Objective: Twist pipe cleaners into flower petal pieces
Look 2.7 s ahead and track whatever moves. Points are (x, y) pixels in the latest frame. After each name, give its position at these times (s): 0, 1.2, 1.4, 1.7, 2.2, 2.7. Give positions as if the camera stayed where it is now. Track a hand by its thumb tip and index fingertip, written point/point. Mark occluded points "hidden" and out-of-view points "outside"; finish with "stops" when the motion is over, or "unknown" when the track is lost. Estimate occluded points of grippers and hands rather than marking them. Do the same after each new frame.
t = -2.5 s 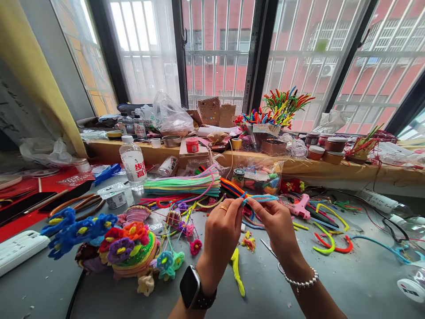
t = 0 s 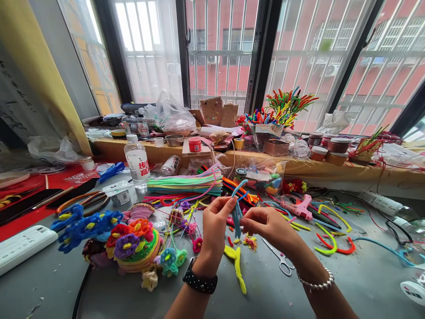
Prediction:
light blue pipe cleaner bundle: (236, 209) (244, 220) (244, 223) (243, 224) (247, 220) (255, 208)
left hand: (236, 200)/(235, 202) (248, 207)/(247, 211) (251, 210)/(247, 213) (251, 210)/(246, 215) (237, 198)/(235, 202) (246, 205)/(247, 207)
right hand: (241, 222)/(242, 230) (241, 223)/(245, 228) (240, 227)/(243, 232) (239, 227)/(243, 231) (244, 220)/(247, 226) (258, 203)/(252, 204)

